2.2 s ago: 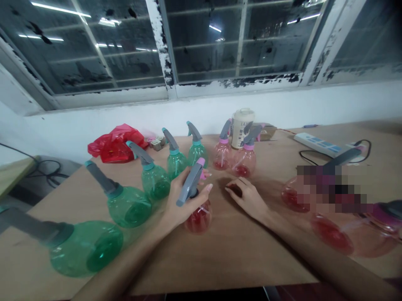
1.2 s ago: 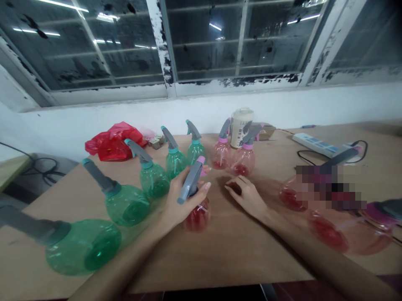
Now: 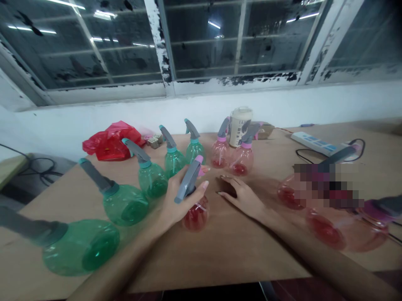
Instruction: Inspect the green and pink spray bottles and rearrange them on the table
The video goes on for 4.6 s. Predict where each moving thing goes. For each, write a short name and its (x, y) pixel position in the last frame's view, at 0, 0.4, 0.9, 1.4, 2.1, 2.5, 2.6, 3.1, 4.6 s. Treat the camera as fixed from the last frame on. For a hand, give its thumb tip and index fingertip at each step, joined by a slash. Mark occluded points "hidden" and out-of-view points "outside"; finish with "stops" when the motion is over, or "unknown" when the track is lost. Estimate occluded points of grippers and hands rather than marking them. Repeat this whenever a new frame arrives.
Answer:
pink spray bottle: (195, 207) (196, 207) (194, 209) (196, 207) (196, 207) (196, 209) (198, 207) (218, 194) (271, 165)
right hand: (222, 193)/(220, 179) (221, 195)/(219, 183) (221, 195)/(219, 183) (222, 194)/(221, 177) (223, 195)/(221, 178) (222, 197)/(220, 179) (225, 194)/(220, 181) (275, 252)/(260, 224) unknown

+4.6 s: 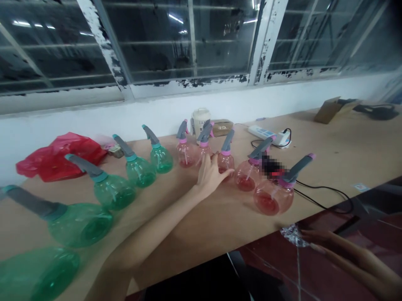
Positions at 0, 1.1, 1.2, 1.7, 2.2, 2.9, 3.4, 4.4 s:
pink spray bottle: (249, 172) (253, 169) (251, 172) (188, 211) (179, 221) (164, 228) stops
left hand: (233, 171)/(220, 153) (263, 169)/(256, 161) (259, 172)/(252, 164) (197, 212)/(186, 200) (194, 210)/(186, 178) (165, 205)/(168, 191) (170, 201)/(168, 202) (171, 205)/(168, 188)

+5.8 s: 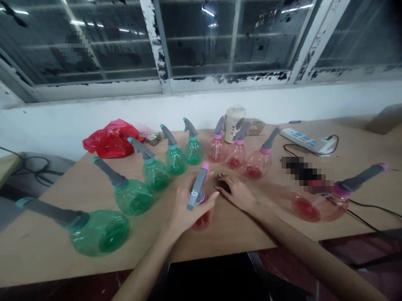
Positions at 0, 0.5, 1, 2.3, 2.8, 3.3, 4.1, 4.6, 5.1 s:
pink spray bottle: (201, 209) (199, 211) (200, 211) (199, 213) (196, 210) (209, 216) (207, 222) (216, 197) (221, 198)
left hand: (215, 194)/(211, 175) (215, 190)/(210, 183) (213, 192)/(210, 175) (213, 191)/(208, 192) (200, 173)/(203, 167) (199, 164)/(216, 170) (204, 171)/(212, 179) (231, 178)/(227, 168) (225, 188)/(220, 175)
right hand: (219, 188)/(218, 181) (220, 188)/(218, 182) (220, 188)/(218, 182) (220, 188)/(218, 183) (220, 188)/(219, 184) (221, 187)/(218, 181) (222, 188)/(219, 182) (258, 211)/(252, 203) (348, 232)/(355, 221)

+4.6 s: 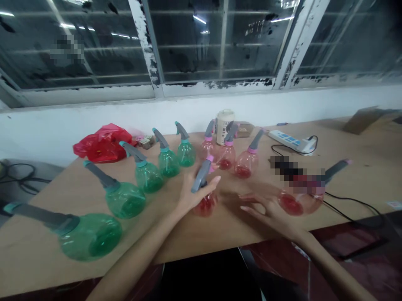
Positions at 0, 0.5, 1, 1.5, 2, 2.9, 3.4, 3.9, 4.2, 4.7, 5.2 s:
pink spray bottle: (205, 196) (207, 197) (209, 193) (266, 178) (271, 171) (269, 176) stops
pink spray bottle: (303, 196) (303, 196) (315, 205) (330, 217) (322, 212) (232, 207) (193, 209) (188, 202) (191, 201) (191, 220) (195, 227)
left hand: (218, 177)/(215, 168) (215, 188)/(210, 175) (217, 208)/(207, 190) (278, 193)/(262, 169) (283, 182)/(265, 160) (221, 215)/(215, 186) (204, 202)/(192, 179) (189, 186)/(186, 172) (194, 180)/(196, 165) (193, 178)/(196, 181) (194, 177)/(208, 183)
right hand: (246, 209)/(241, 201) (323, 222)/(330, 213) unknown

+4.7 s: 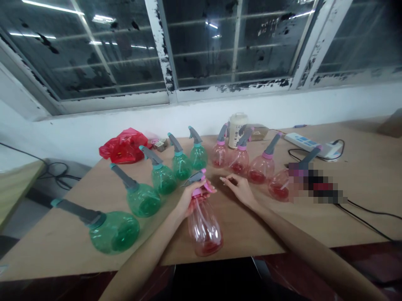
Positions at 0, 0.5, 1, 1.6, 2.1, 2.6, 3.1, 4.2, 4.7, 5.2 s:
pink spray bottle: (204, 222) (208, 231) (208, 228) (205, 216) (199, 203) (200, 204) (207, 222) (208, 227) stops
left hand: (206, 181)/(209, 184) (207, 180)/(222, 186) (203, 177)/(213, 183) (192, 172)/(202, 174) (184, 174)/(195, 173) (188, 175)/(195, 175) (195, 174)/(204, 179) (198, 175)/(210, 181) (195, 173)/(209, 180) (194, 173)/(209, 179)

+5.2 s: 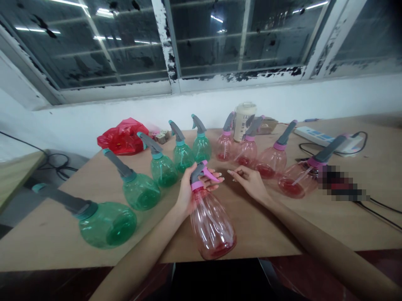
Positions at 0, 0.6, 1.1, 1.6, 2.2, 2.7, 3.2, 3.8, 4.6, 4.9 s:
pink spray bottle: (211, 221) (211, 224) (213, 223) (263, 230) (357, 205) (345, 208) stops
green spray bottle: (103, 222) (103, 222) (103, 222) (103, 222) (103, 222) (103, 222) (104, 233) (220, 209) (226, 185) (230, 190)
left hand: (196, 164)/(213, 170) (200, 166)/(211, 175) (199, 164)/(213, 170) (297, 212)/(282, 174) (249, 255)/(237, 209) (120, 272)/(107, 273) (123, 242)/(97, 223) (234, 233)/(210, 197) (231, 210)/(219, 175) (229, 209)/(225, 179)
right hand: (231, 173)/(234, 179) (231, 173)/(234, 179) (233, 179)/(234, 183) (244, 242)/(254, 203) (335, 206)/(366, 191) unknown

